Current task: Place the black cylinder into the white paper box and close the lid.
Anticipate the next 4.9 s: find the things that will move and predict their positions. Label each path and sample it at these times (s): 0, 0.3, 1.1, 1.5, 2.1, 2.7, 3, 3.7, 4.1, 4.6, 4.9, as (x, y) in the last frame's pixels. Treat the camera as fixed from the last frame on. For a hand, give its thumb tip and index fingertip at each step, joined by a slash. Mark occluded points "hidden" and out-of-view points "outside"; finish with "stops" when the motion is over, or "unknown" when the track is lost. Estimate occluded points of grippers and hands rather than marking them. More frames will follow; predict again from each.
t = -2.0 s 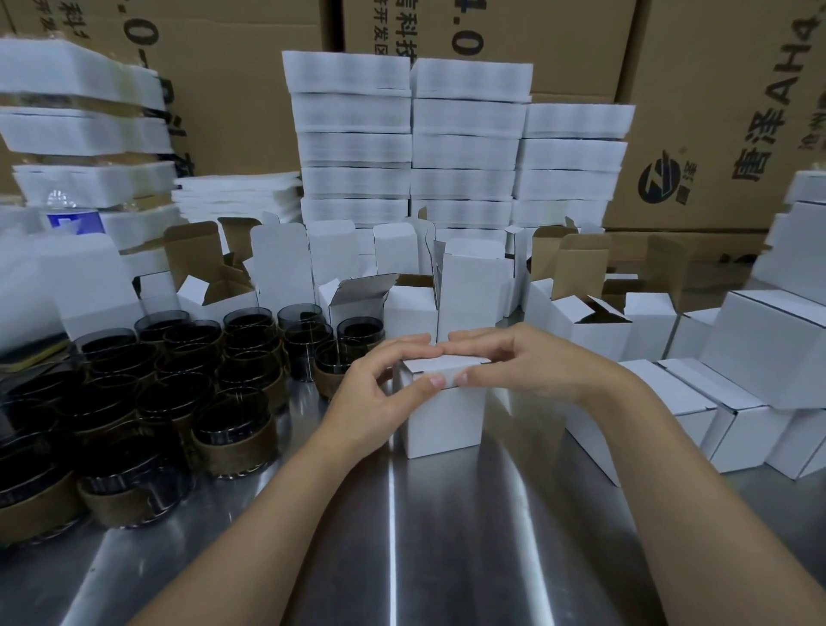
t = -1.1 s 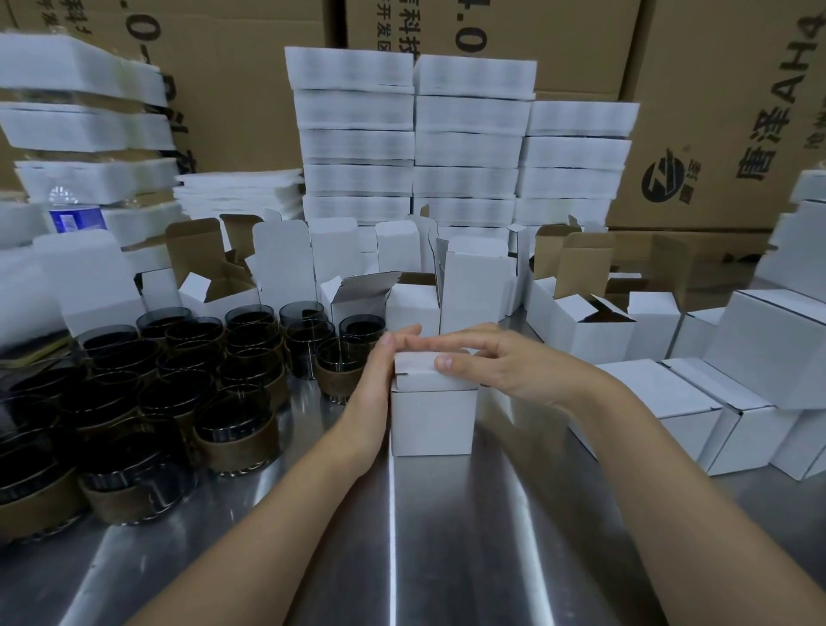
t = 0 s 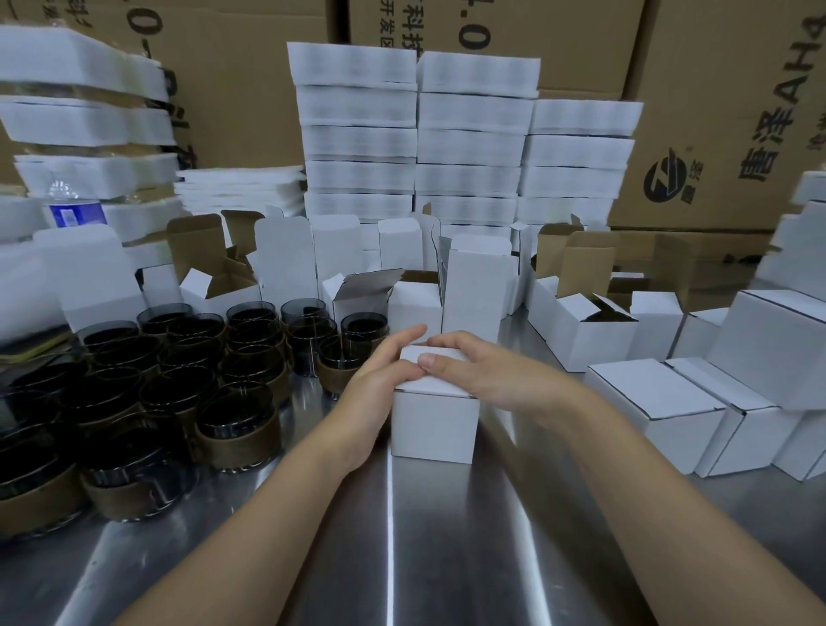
white paper box: (435, 413) (436, 410) (452, 406) (531, 340) (617, 346) (640, 342) stops
white paper box: (591, 332) (591, 332) (591, 332) (591, 332) (591, 332) (591, 332) (591, 314) (548, 283) (516, 250) (379, 306) (397, 323)
left hand: (423, 373)/(437, 328) (428, 375)/(442, 328) (426, 370)/(429, 323) (422, 348)/(431, 326) (430, 346)/(433, 330) (420, 347)/(441, 339) (421, 354)/(451, 356) (444, 371)/(460, 370) (462, 396)/(453, 356) (436, 358)/(428, 335) (459, 362)/(427, 319)
right hand: (415, 355)/(419, 344) (413, 365)/(415, 337) (398, 412)/(403, 352) (484, 348)/(487, 277) (529, 355)/(513, 331) (511, 337)/(504, 319) (546, 307)/(560, 290) (564, 263)/(563, 246) (526, 278)/(531, 224) (422, 347)/(405, 295) (407, 331)/(409, 281)

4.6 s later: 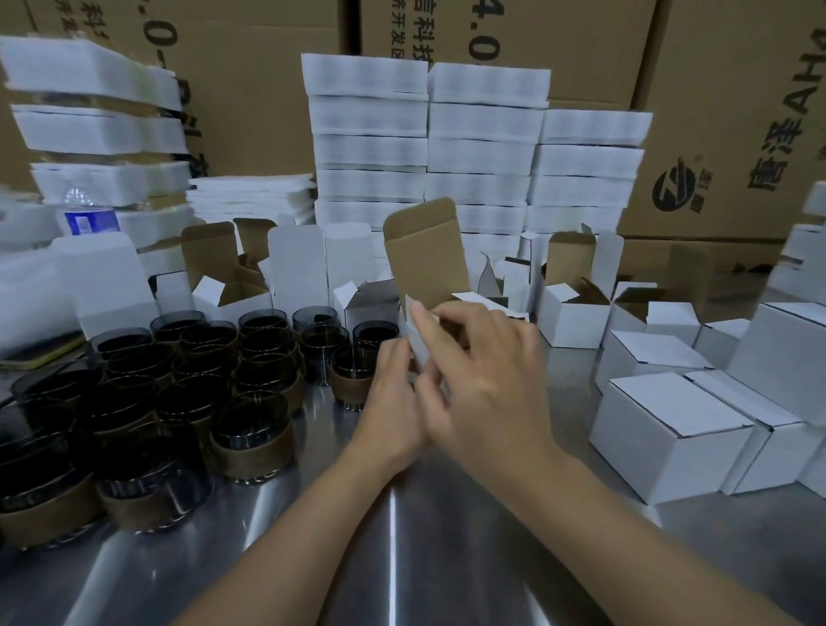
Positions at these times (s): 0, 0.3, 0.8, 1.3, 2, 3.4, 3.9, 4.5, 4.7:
white paper box: (439, 329) (444, 346) (458, 366) (457, 381) (466, 385) (445, 398) (445, 400) (437, 398) (437, 398)
black cylinder with brown band: (354, 376) (354, 376) (354, 376) (354, 376) (367, 367) (444, 340) (443, 364) (439, 377) (439, 377)
left hand: (450, 368)/(443, 345) (476, 373)/(442, 329) (479, 409)/(424, 332) (455, 384)/(418, 325) (396, 342)/(407, 322) (444, 338)/(448, 312) (448, 369)/(450, 354) (372, 331)/(380, 301) (397, 362)/(406, 342)
right hand: (440, 358)/(423, 305) (426, 342)/(426, 292) (438, 343)/(448, 312) (464, 343)/(457, 314) (508, 327)/(487, 319) (498, 299)/(479, 345) (489, 305)/(477, 345) (496, 319)/(466, 315) (473, 349)/(459, 331)

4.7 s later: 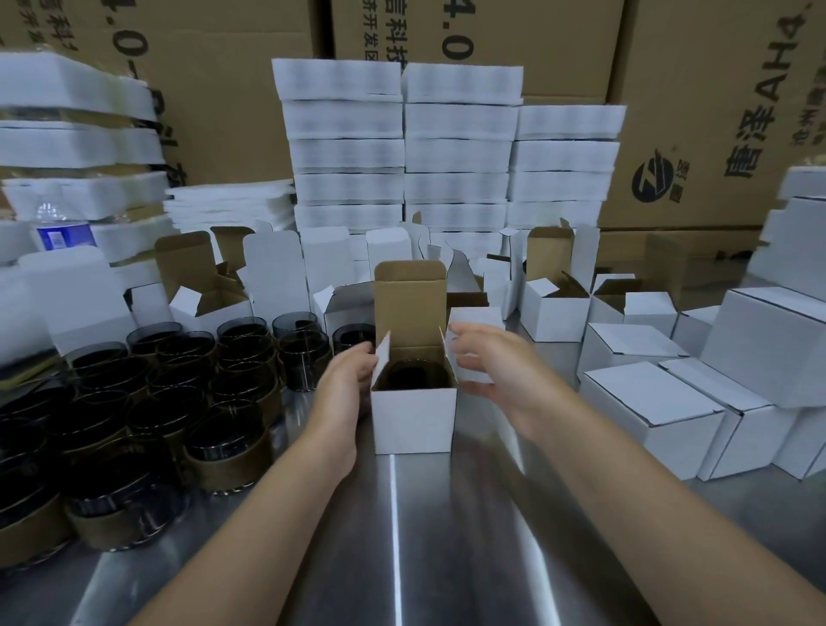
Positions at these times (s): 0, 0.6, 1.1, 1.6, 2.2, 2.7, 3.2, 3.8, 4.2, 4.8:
white paper box: (414, 399) (417, 406) (417, 413) (415, 412) (414, 413) (414, 411) (422, 413) (450, 412) (511, 388) (597, 355)
left hand: (375, 364)/(384, 344) (377, 361)/(399, 357) (384, 369)/(418, 366) (393, 364)/(414, 370) (390, 360)/(409, 352) (391, 377)/(408, 338) (401, 367)/(413, 350) (393, 360)/(418, 366) (393, 357)/(424, 356) (409, 363)/(432, 363)
right hand: (450, 348)/(436, 330) (439, 366)/(428, 353) (416, 380)/(408, 369) (411, 411)/(401, 366) (414, 386)/(394, 349) (411, 434)/(384, 355) (413, 439)/(384, 356) (378, 397)/(419, 363) (474, 356)/(494, 344) (541, 357)/(545, 333)

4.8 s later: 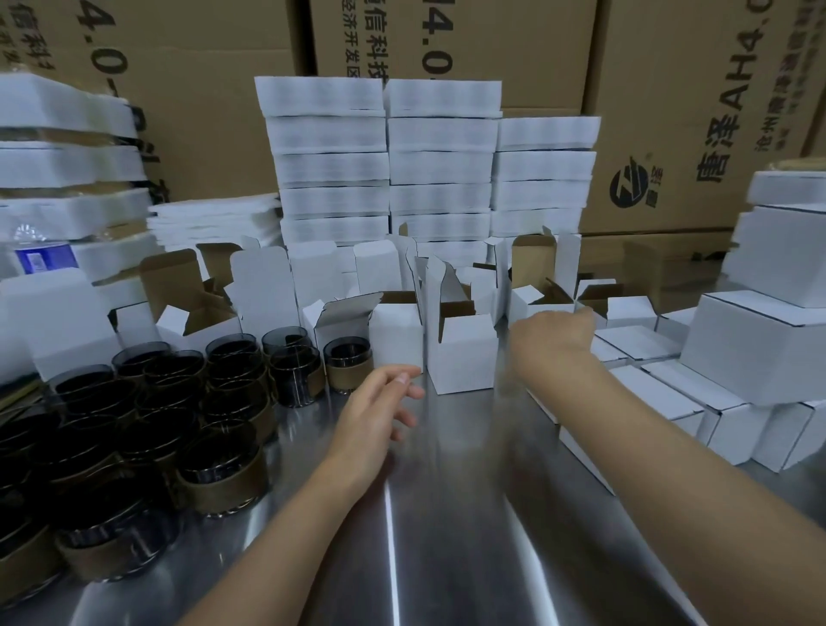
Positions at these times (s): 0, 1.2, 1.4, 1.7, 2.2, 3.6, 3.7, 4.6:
white paper box: (619, 311) (596, 261) (577, 222) (517, 319) (428, 389) (347, 339) (355, 343) (424, 405)
black cylinder with brown band: (348, 363) (348, 363) (348, 363) (348, 363) (348, 363) (404, 392) (422, 393) (422, 329)
left hand: (400, 375)/(423, 374) (408, 383)/(428, 384) (411, 384)/(430, 387) (416, 395)/(430, 390) (414, 383)/(385, 326) (384, 348)/(283, 299) (393, 351)/(305, 297) (448, 406)/(392, 330)
right hand: (529, 364)/(532, 340) (618, 242)/(637, 232) (607, 203)/(625, 183) (576, 259)/(570, 248) (480, 341)/(471, 321) (407, 384)/(409, 374) (420, 381)/(425, 380) (430, 346)/(433, 328)

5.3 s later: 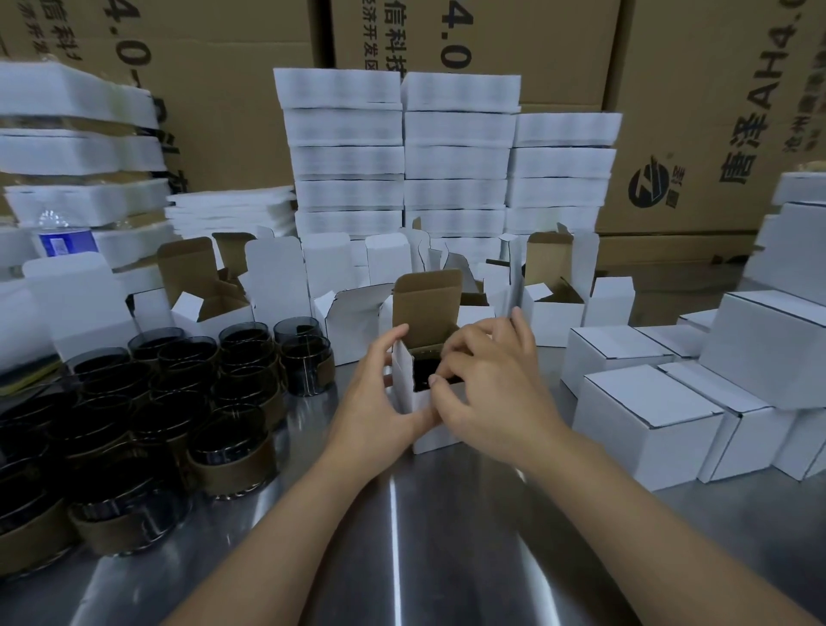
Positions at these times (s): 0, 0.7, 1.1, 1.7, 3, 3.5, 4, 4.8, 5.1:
white paper box: (430, 398) (442, 397) (441, 401) (442, 403) (442, 406) (441, 411) (439, 410) (432, 409) (431, 408)
left hand: (458, 410)/(416, 322) (402, 350)/(381, 320) (413, 365)/(410, 338) (411, 365)/(412, 361) (442, 402)/(437, 364) (432, 373)/(428, 352) (435, 376)/(429, 351) (421, 365)/(424, 348) (392, 348)/(422, 350)
right hand: (430, 372)/(435, 384) (466, 352)/(456, 353) (456, 359)/(454, 339) (469, 366)/(456, 360) (441, 398)/(426, 363) (440, 384)/(429, 356) (445, 398)/(423, 347) (438, 372)/(421, 346) (442, 377)/(418, 353)

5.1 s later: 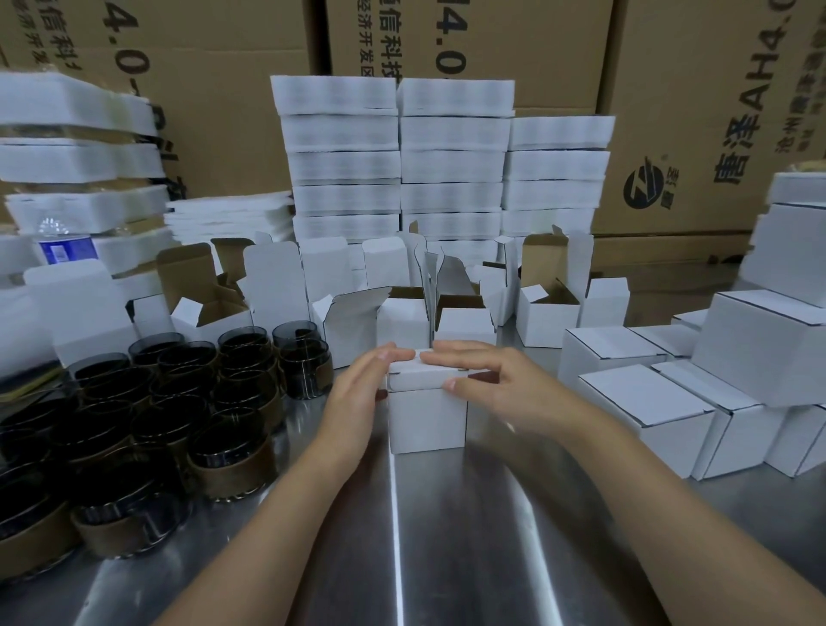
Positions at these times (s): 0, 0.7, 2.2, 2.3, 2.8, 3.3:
white paper box: (427, 409) (428, 407) (562, 362) (562, 362) (581, 363) (581, 363)
white paper box: (463, 324) (463, 324) (463, 324) (463, 324) (463, 324) (450, 344)
left hand: (388, 350)/(418, 352) (396, 375)/(419, 364) (408, 367)/(438, 372) (408, 366)/(440, 373) (410, 365)/(441, 377) (409, 366)/(432, 373)
right hand: (438, 379)/(414, 355) (445, 356)/(415, 367) (527, 362)/(511, 344) (530, 360)/(509, 344) (508, 356)/(490, 326) (477, 361)/(494, 302)

